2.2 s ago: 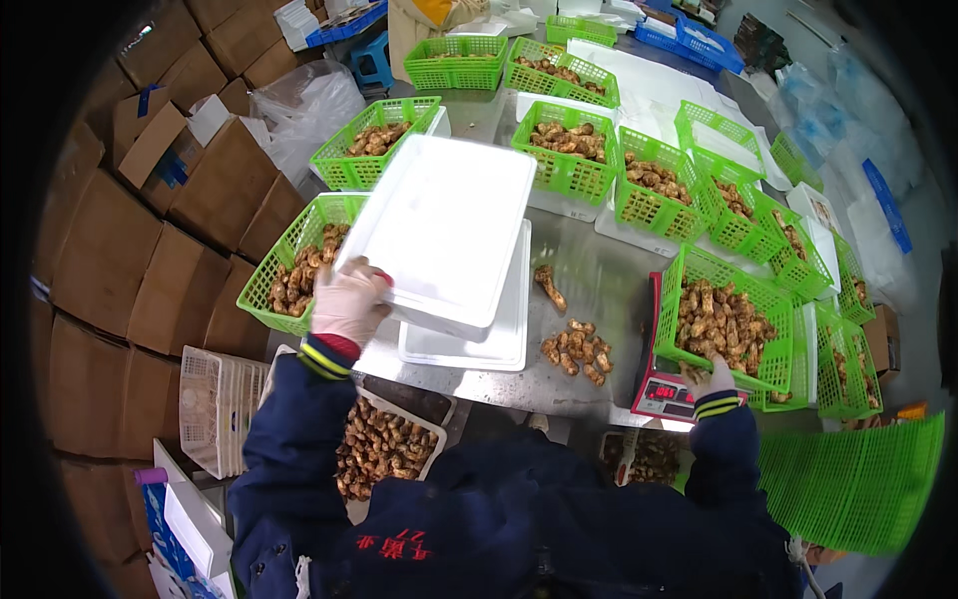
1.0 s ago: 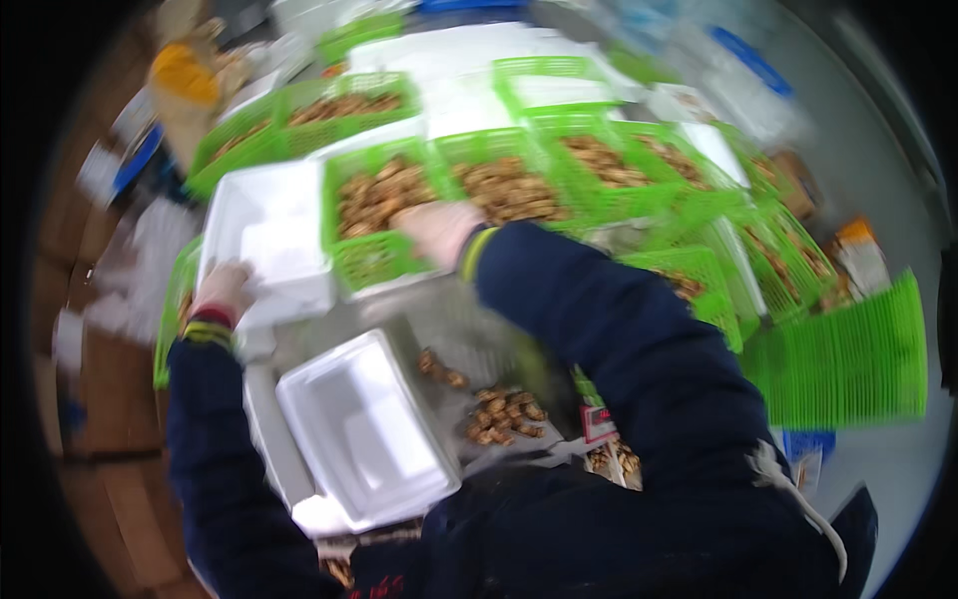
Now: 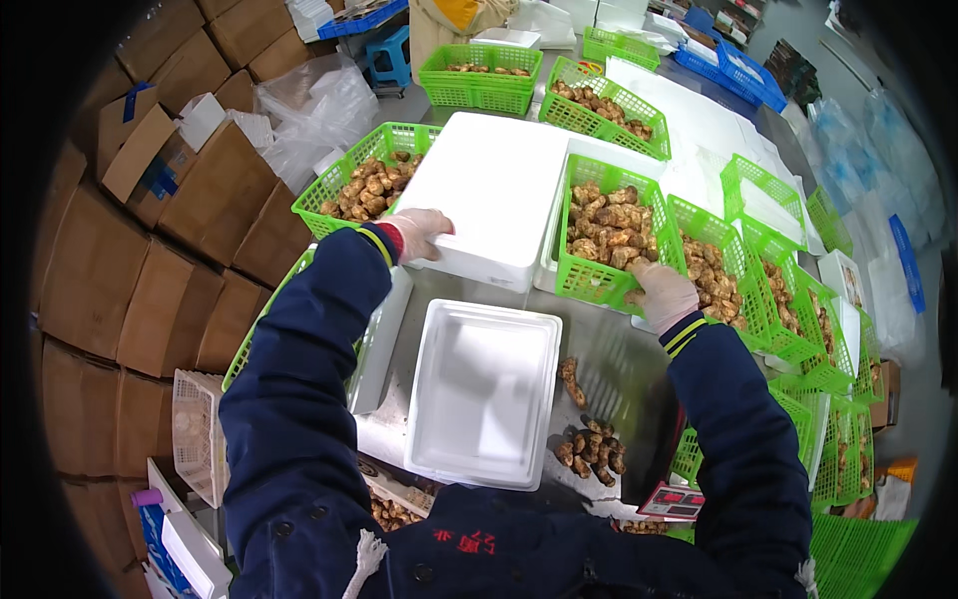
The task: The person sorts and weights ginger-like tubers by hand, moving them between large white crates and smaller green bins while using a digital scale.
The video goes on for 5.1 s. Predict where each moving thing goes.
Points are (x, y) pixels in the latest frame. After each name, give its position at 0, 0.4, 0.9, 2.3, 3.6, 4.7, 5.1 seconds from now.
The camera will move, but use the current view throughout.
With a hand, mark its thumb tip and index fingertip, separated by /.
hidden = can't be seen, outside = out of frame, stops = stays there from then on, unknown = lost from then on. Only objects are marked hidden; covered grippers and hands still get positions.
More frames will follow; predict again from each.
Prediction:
white foam box: (486, 195) (492, 203) (480, 205) (430, 191) stops
green basket of large tubers: (611, 232) (615, 230) (614, 232) (458, 148) stops
green basket of medium tubers: (704, 445) (704, 445) (704, 445) (737, 430) (622, 220) (578, 175) (578, 175)
empty green basket: hidden hidden hidden hidden hidden (718, 578) (665, 556)
left hand: (432, 258)/(448, 236) (424, 266)/(438, 245) (424, 272)/(440, 256) (481, 305)/(496, 273) (375, 437)/(372, 424) (690, 583)/(697, 571) (617, 569)/(613, 563)
right hand: (630, 294)/(641, 279) (631, 293)/(641, 279) (632, 294)/(636, 273) (696, 478)/(702, 469) (547, 184)/(558, 183) (712, 590)/(706, 586) (657, 566)/(641, 560)

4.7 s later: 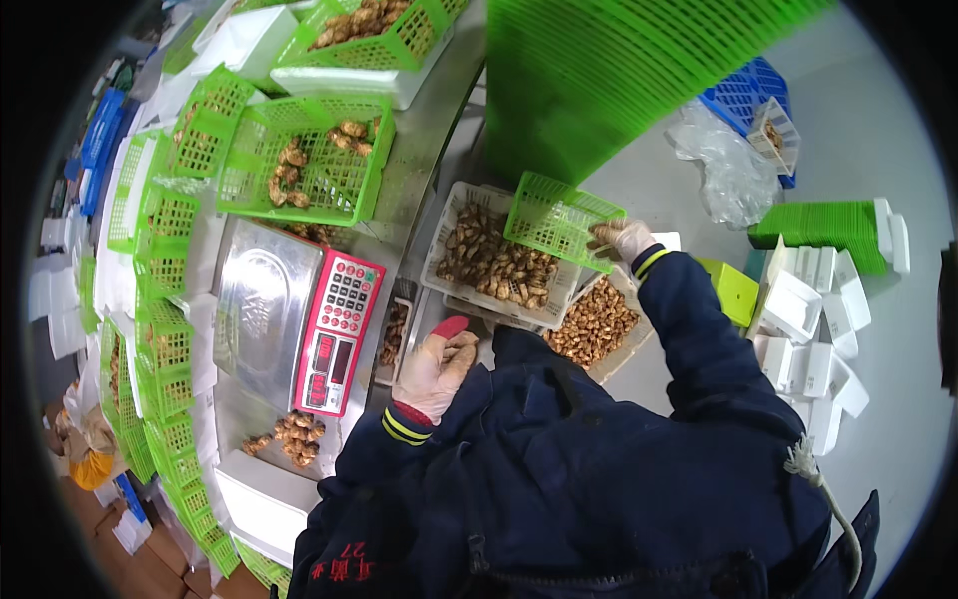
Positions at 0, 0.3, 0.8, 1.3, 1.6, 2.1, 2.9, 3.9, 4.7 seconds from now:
empty green basket: (563, 222) (558, 237) (533, 263) (229, 329) (224, 349) stops
red digital scale: (296, 319) (296, 319) (296, 319) (296, 319) (296, 319) (307, 354) (312, 546) stops
left hand: (467, 360)/(463, 331) (445, 418)/(443, 414) (446, 434)/(444, 426) (394, 487)/(389, 481) (388, 504)/(383, 497) (341, 388)/(326, 376) (368, 448)/(352, 437) (402, 532)/(397, 521) (438, 570)/(434, 567)
right hand: (592, 227)/(585, 228) (573, 246)/(560, 264) (565, 290)/(559, 287) (279, 308)/(283, 309) (289, 303)/(305, 304) (338, 227)/(345, 222) (388, 222)/(383, 226) (358, 562)/(361, 562) (390, 526)/(390, 521)

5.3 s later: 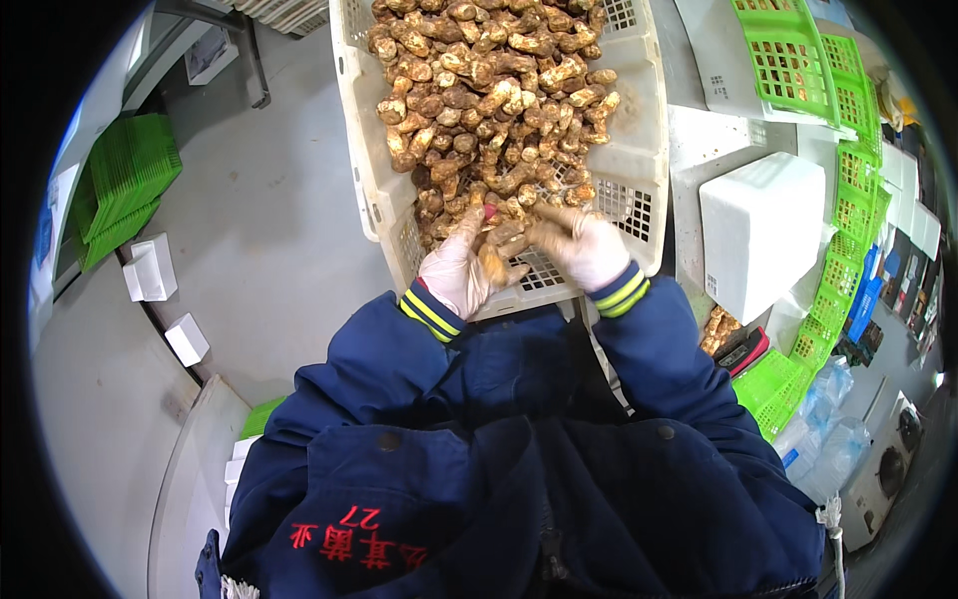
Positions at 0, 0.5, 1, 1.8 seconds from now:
handful of brown tubers: (498, 255) (483, 260) (479, 257) (485, 270)
brown tuber: hidden (557, 204) (516, 184) (569, 207)
left hand: (480, 213)/(497, 213) (485, 223)/(493, 225) (490, 227)/(500, 223) (489, 235)/(497, 218)
right hand: (535, 226)/(542, 205) (552, 216)/(551, 197) (538, 199)/(510, 181) (576, 209)/(562, 190)

